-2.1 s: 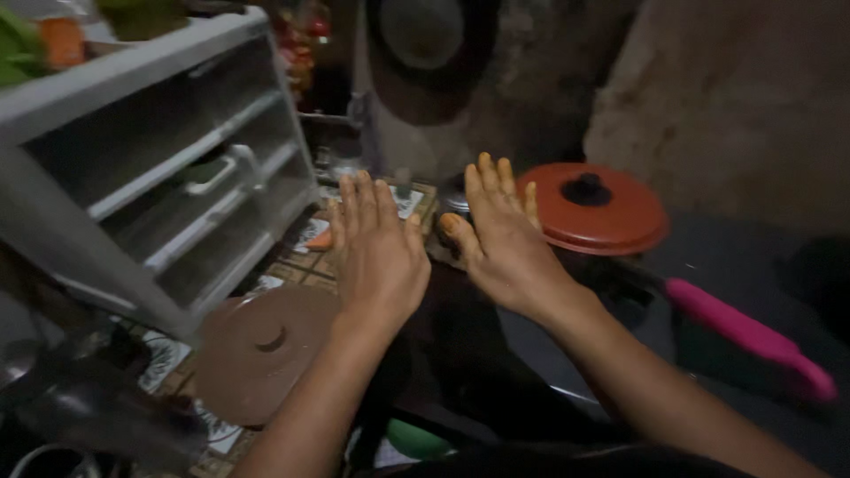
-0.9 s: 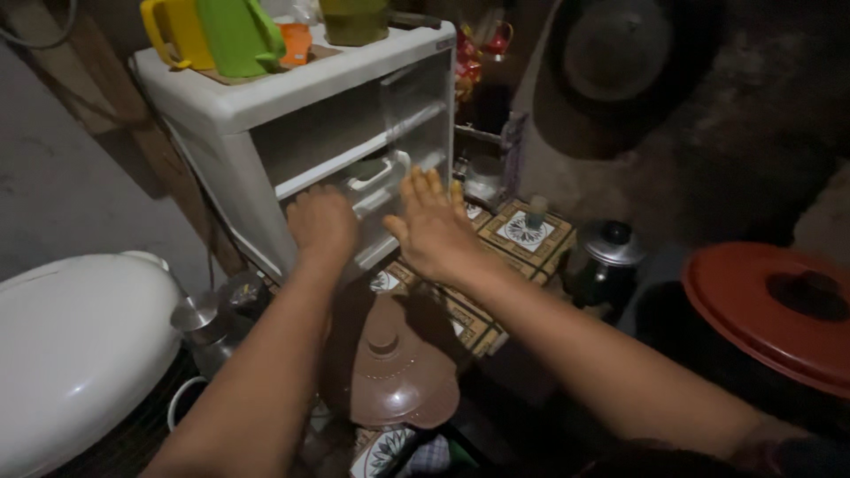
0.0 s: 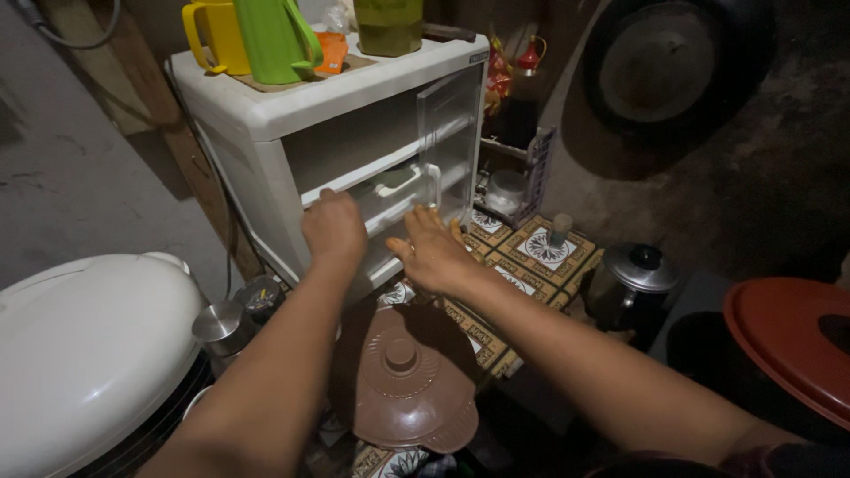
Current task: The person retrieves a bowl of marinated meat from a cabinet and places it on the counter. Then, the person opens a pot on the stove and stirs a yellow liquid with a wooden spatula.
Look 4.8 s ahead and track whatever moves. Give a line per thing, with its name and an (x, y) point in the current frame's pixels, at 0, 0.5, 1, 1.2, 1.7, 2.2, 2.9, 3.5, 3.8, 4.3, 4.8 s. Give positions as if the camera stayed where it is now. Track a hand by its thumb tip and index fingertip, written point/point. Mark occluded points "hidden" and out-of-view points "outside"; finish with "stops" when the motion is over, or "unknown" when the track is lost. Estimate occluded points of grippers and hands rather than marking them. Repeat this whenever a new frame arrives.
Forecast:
clear plastic cabinet door with white handle: (382, 228) (374, 220) (358, 216) (383, 211) (472, 288) (477, 312) (483, 334) (498, 330) stops
left hand: (344, 210)/(340, 206) (331, 204)/(323, 192) (308, 176)/(296, 170) (322, 194)/(311, 199) (475, 313)/(477, 297) (501, 336)/(502, 319) (444, 301)/(419, 270) (411, 250)/(383, 211) (393, 224)/(369, 182) (378, 229)/(365, 186) (360, 215)/(354, 222)
right hand: (388, 242)/(409, 208) (386, 244)/(408, 211) (394, 232)/(411, 207) (434, 200)/(442, 192) (440, 268)/(456, 266) (454, 292)/(472, 294) (473, 331)/(485, 327) (440, 257)/(440, 257) (381, 177)/(381, 170) (379, 193)/(395, 181) (373, 205)/(372, 194)

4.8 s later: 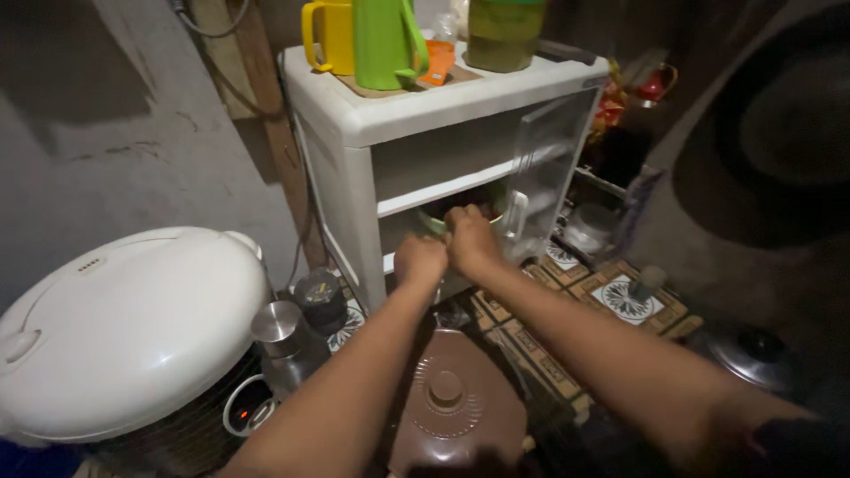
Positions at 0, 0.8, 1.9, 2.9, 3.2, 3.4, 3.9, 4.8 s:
green bowl of marinated meat: (462, 212) (451, 254) (270, 340) outside outside outside outside outside
left hand: (431, 237)/(424, 243) (436, 284)/(416, 248) (138, 295)/(195, 294) outside outside outside outside outside/(129, 426)
right hand: (448, 231)/(448, 219) (510, 218)/(505, 222) (367, 216)/(385, 242) (189, 409)/(211, 404) outside outside outside outside/(282, 455)

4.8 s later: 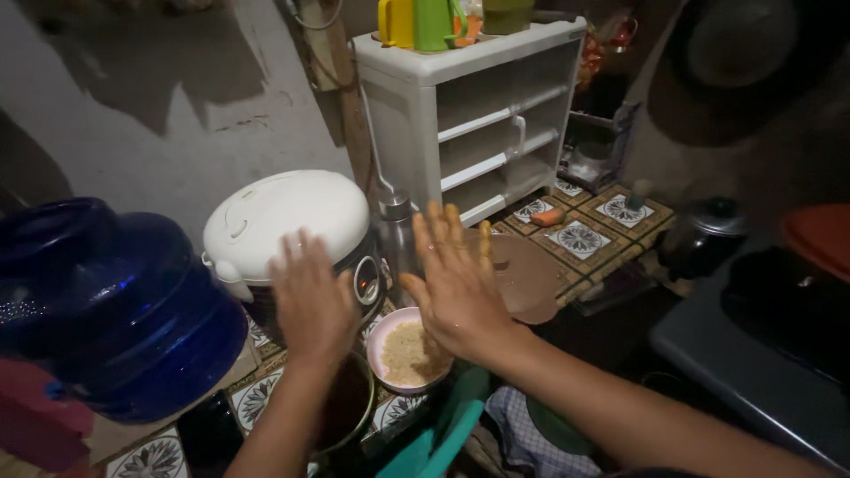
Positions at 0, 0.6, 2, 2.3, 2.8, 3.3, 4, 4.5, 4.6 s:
left hand: (345, 275)/(315, 240) (365, 295)/(326, 257) (651, 256)/(626, 188) (793, 288)/(769, 204) outside outside outside unknown
right hand: (403, 278)/(423, 213) (391, 270)/(410, 208) (671, 272)/(739, 214) (817, 303)/outside outside unknown

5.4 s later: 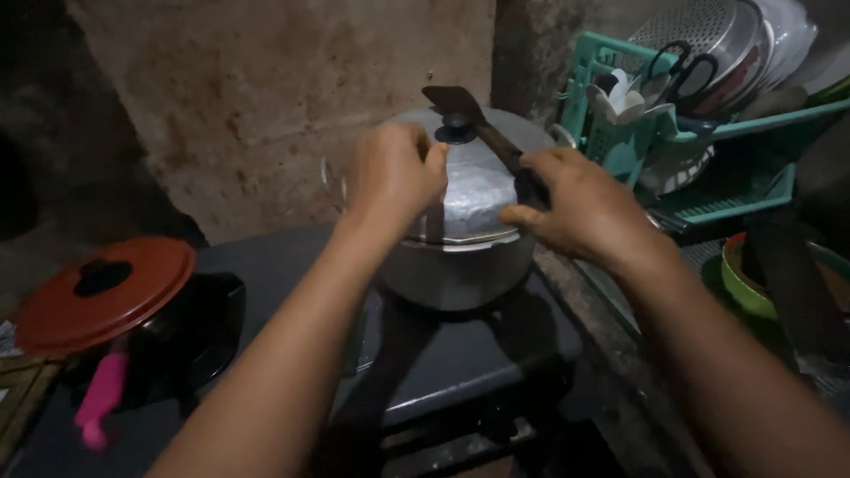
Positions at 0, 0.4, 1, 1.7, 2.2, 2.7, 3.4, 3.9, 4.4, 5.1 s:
aluminium pot lid with black knob: (462, 179) (447, 179) (464, 147) (242, 61) (178, 142) (258, 211) (285, 269) (282, 273) (304, 249) (292, 239)
dark wooden spatula: (494, 141) (500, 129) (632, 49) (562, 103) (525, 148) (530, 171) (486, 200) (458, 213) (493, 199) (518, 203)
left hand: (443, 151)/(427, 156) (461, 128)/(457, 118) (460, 94)/(461, 87) (166, 58)/(172, 63) (133, 170)/(140, 167) (196, 215)/(194, 212) (233, 248)/(221, 243) (226, 247)/(217, 242) (259, 217)/(251, 211) (293, 205)/(277, 188)
right hand: (503, 221)/(534, 160) (553, 185)/(552, 147) (660, 128)/(669, 98) (639, 85)/(626, 78) (547, 128)/(551, 114) (514, 159)/(532, 161) (475, 184)/(477, 184) (447, 206)/(452, 200) (486, 195)/(491, 186) (503, 195)/(511, 192)

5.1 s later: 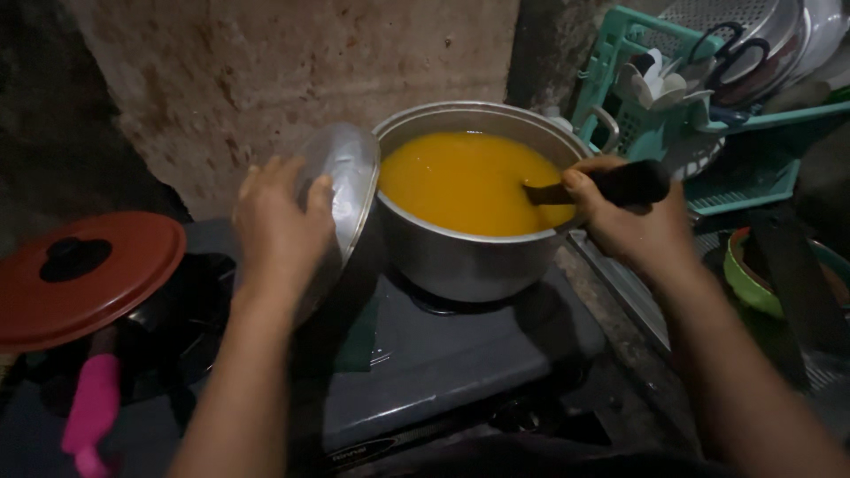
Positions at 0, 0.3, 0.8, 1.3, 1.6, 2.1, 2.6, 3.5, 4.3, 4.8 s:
aluminium pot lid with black knob: (316, 219) (321, 217) (316, 217) (314, 217) (326, 218) (332, 214) (329, 214) (312, 214) stops
dark wooden spatula: (584, 190) (579, 208) (538, 224) (557, 195) (593, 182) (591, 174) (544, 177) (565, 192) (598, 174) (552, 185)
left hand: (320, 179)/(299, 158) (343, 193)/(316, 175) (349, 201)/(323, 176) (341, 194)/(315, 177) (339, 191)/(318, 180) (342, 183)/(318, 173) (345, 189)/(326, 177) (400, 221)/(351, 173) (396, 224)/(352, 175) (401, 223)/(358, 174)
right hand: (571, 180)/(574, 176) (571, 184)/(569, 189) (531, 210)/(532, 202) (553, 186)/(555, 178) (588, 172)/(586, 166) (584, 168)/(583, 163) (531, 164)/(532, 167) (557, 177)/(559, 183) (585, 164)/(589, 159) (540, 179)/(543, 180)

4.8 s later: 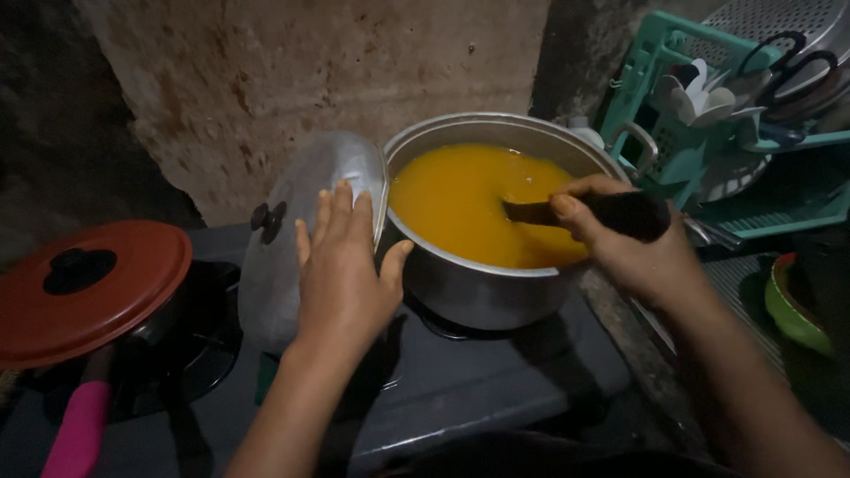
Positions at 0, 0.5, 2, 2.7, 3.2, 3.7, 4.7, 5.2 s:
dark wooden spatula: (571, 212) (528, 236) (606, 216) (539, 237) (567, 231) (631, 214) (599, 231) (574, 241)
left hand: (405, 248)/(361, 195) (407, 249)/(363, 194) (408, 240)/(366, 186) (409, 241)/(365, 187) (407, 241)/(365, 189) (373, 218)/(346, 182) (277, 203)/(267, 191) (269, 214)/(269, 203)
right hand: (558, 206)/(562, 205) (517, 224)/(522, 227) (593, 214)/(593, 210) (522, 221)/(524, 227) (558, 219)/(560, 217) (623, 204)/(622, 202) (583, 222)/(580, 219) (552, 233)/(558, 230)

